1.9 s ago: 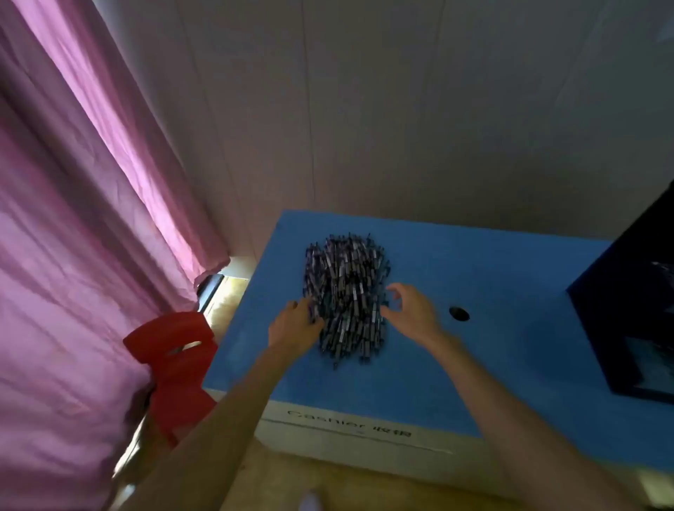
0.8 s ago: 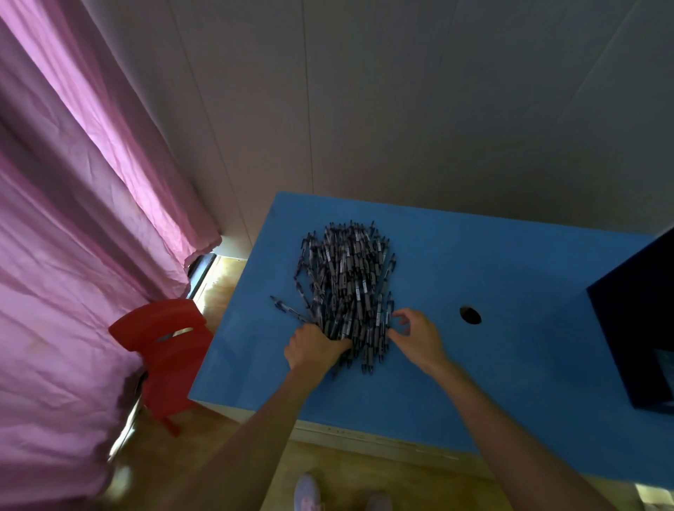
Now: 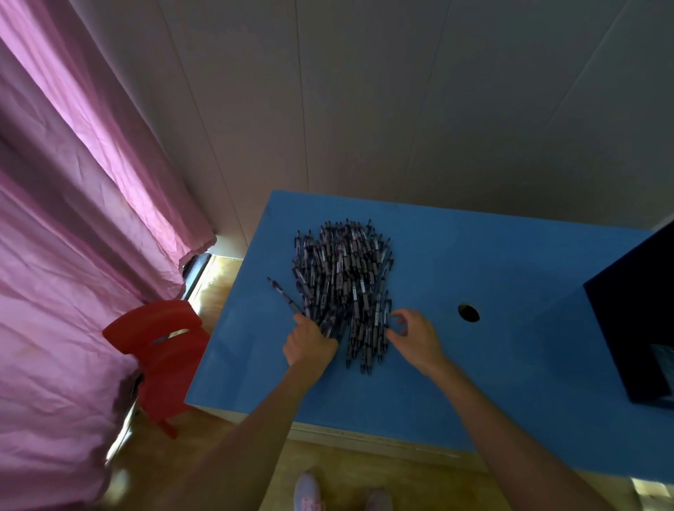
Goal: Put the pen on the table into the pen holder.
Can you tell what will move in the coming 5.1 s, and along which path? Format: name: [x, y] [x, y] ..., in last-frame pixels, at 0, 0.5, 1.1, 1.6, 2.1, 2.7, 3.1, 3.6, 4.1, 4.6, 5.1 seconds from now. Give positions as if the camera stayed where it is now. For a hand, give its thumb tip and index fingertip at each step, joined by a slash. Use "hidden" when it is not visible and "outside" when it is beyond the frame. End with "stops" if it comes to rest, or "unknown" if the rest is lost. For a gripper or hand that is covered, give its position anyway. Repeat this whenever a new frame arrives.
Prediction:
bunch of black pens: [326, 328] [324, 332] [318, 317] [318, 318] [318, 325] [362, 289] [476, 301] outside outside outside outside
left hand: [329, 340]/[310, 328] [328, 347]/[319, 354] [333, 318]/[328, 315] [335, 311]/[321, 324] [324, 325]/[321, 324] [361, 305]/[359, 308] [468, 321]/[462, 318] outside outside outside outside
right hand: [387, 330]/[390, 314] [388, 329]/[390, 314] [381, 318]/[381, 304] [375, 312]/[374, 298] [378, 317]/[374, 303] [408, 299]/[406, 287] [522, 318]/[520, 308] outside outside outside outside

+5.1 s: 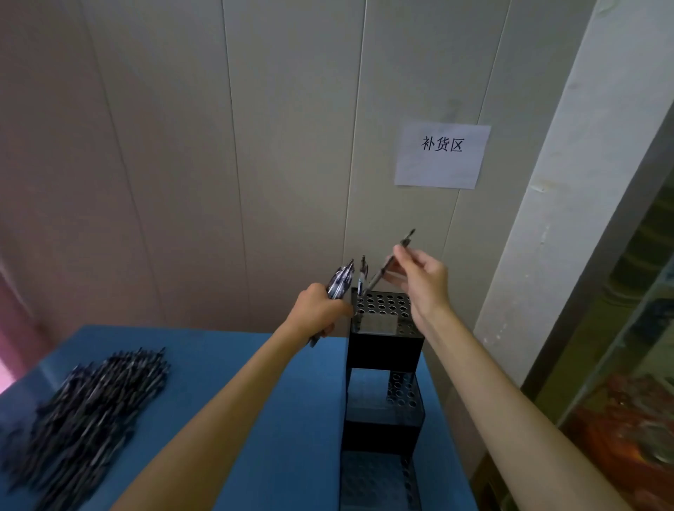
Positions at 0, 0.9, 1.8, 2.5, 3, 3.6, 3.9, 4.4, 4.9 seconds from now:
bunch of black pens: [336, 289] [334, 277] [355, 279] [340, 276] [343, 276] [362, 276] [361, 274] [347, 276] [347, 274]
black gel pen: [390, 261] [374, 273] hidden [371, 275] stops
black gel pen: hidden hidden [382, 268] [393, 261] [387, 273] stops
black gel pen: hidden hidden hidden hidden hidden hidden [379, 273] [411, 261] [395, 272]
left hand: [348, 313]/[337, 312] [342, 300]/[333, 297] [367, 303]/[355, 302] [342, 300]/[335, 297] [344, 301]/[339, 299] [370, 296]/[364, 299] [370, 293]/[362, 295] [348, 300]/[341, 300] [349, 296]/[343, 297]
right hand: [396, 252]/[390, 255] [368, 283]/[370, 279] [377, 267]/[381, 273] [389, 257]/[393, 250] [374, 283]/[382, 278] [366, 284]/[368, 283] [376, 276]/[375, 279] [411, 253]/[413, 249] [393, 269]/[396, 266]

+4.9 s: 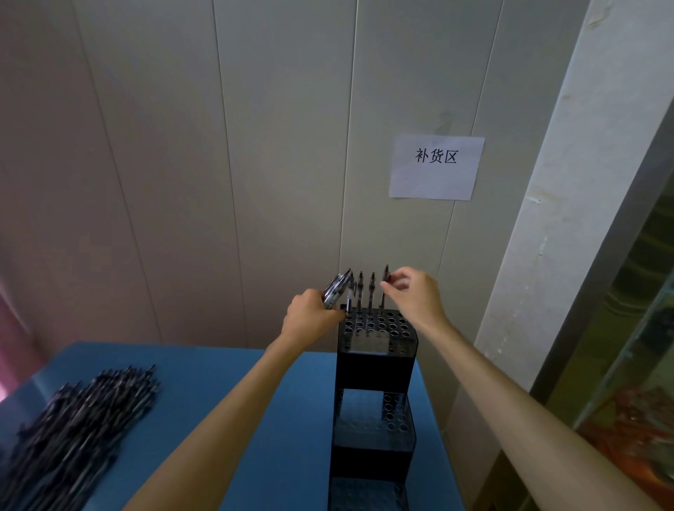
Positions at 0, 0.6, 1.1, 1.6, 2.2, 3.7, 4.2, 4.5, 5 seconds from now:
bunch of black pens: [334, 291] [348, 290] [353, 284] [337, 286] [338, 284] [347, 288] [346, 284] [348, 287] [344, 291]
black gel pen: hidden hidden [366, 285] [402, 267] [400, 280] [394, 289] stops
black gel pen: hidden hidden hidden hidden hidden [404, 270] [410, 284] [405, 292] [404, 288]
left hand: [336, 314]/[329, 315] [350, 314]/[345, 315] [369, 305]/[353, 311] [341, 311]/[329, 313] [341, 306]/[328, 310] [352, 308]/[339, 311] [350, 304]/[338, 309] [351, 307]/[341, 313] [347, 312]/[337, 318]
right hand: [382, 285]/[385, 282] [363, 294]/[361, 287] [360, 292]/[360, 291] [411, 257]/[408, 256] [401, 271]/[401, 264] [414, 259]/[409, 259] [410, 277]/[409, 275] [400, 297]/[402, 296] [394, 290]/[393, 291]

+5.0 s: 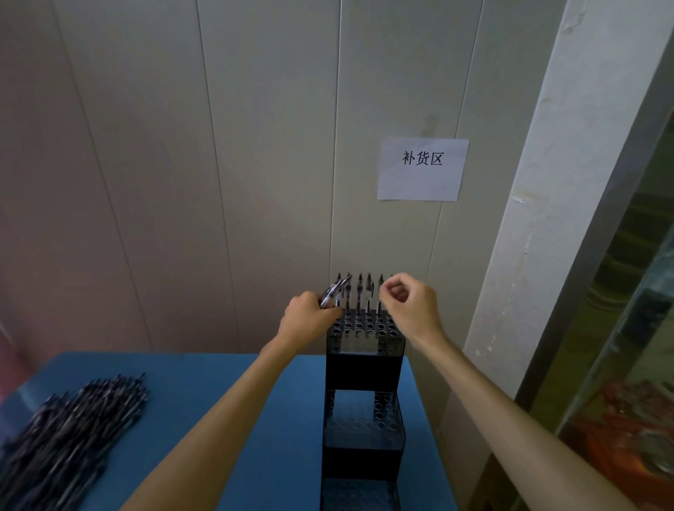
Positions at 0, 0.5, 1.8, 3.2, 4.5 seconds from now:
bunch of black pens: [332, 293] [324, 299] [306, 300] hidden hidden
black gel pen: hidden hidden hidden [353, 285] [346, 303]
left hand: [335, 313]/[325, 319] [334, 314]/[321, 323] [316, 317]/[303, 321] [321, 313]/[321, 307] [284, 350]/[285, 334]
right hand: [381, 290]/[380, 291] [328, 302]/[322, 295] [331, 302]/[339, 300] [355, 277]/[357, 276] [311, 349]/[310, 349]

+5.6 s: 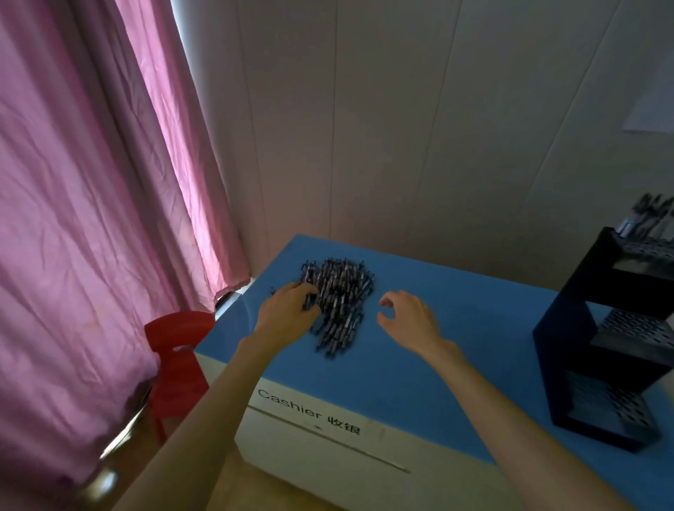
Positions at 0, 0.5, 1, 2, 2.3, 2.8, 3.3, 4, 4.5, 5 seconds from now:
bunch of black pens: hidden hidden hidden [302, 297] [301, 294] [297, 293] [295, 286] [287, 278] [291, 282] [282, 280]
left hand: [316, 304]/[316, 288] [281, 302]/[276, 306] [312, 301]/[280, 300] [308, 305]/[299, 304] [302, 300]/[297, 308] [297, 308]/[286, 306] [306, 284]/[302, 284] [296, 275]/[292, 280] [300, 279]/[294, 279] [292, 278]/[287, 279]
right hand: [378, 310]/[382, 302] [342, 301]/[346, 298] [340, 295]/[343, 293] [341, 291]/[345, 289] [345, 293]/[347, 291] [343, 296]/[345, 293] [350, 302]/[350, 301] [353, 314]/[353, 313] [354, 313]/[354, 312] [351, 308]/[350, 308]

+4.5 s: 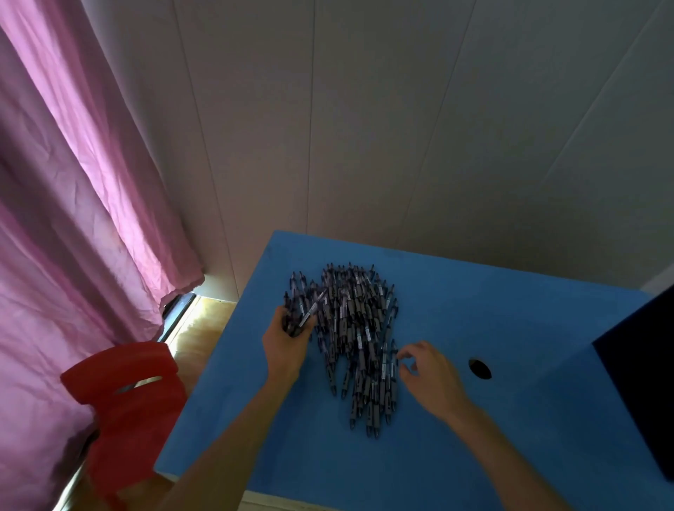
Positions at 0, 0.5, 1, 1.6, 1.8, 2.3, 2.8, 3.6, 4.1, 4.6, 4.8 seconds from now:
bunch of black pens: [296, 321] [282, 321] [285, 304] [287, 313] [287, 307] [302, 304] [356, 268] [591, 341] outside outside outside
left hand: [310, 317]/[299, 316] [297, 316]/[290, 319] [303, 302]/[290, 318] [300, 313]/[296, 321] [303, 306]/[297, 315] [313, 304]/[303, 324] [354, 287]/[338, 293] [570, 365]/[554, 369] outside outside outside
right hand: [400, 362]/[397, 358] [394, 357]/[391, 355] [395, 358]/[392, 356] [401, 357]/[397, 357] [397, 357]/[393, 355] [383, 346]/[378, 342] [391, 314]/[388, 309] [626, 404]/[616, 397] outside outside outside

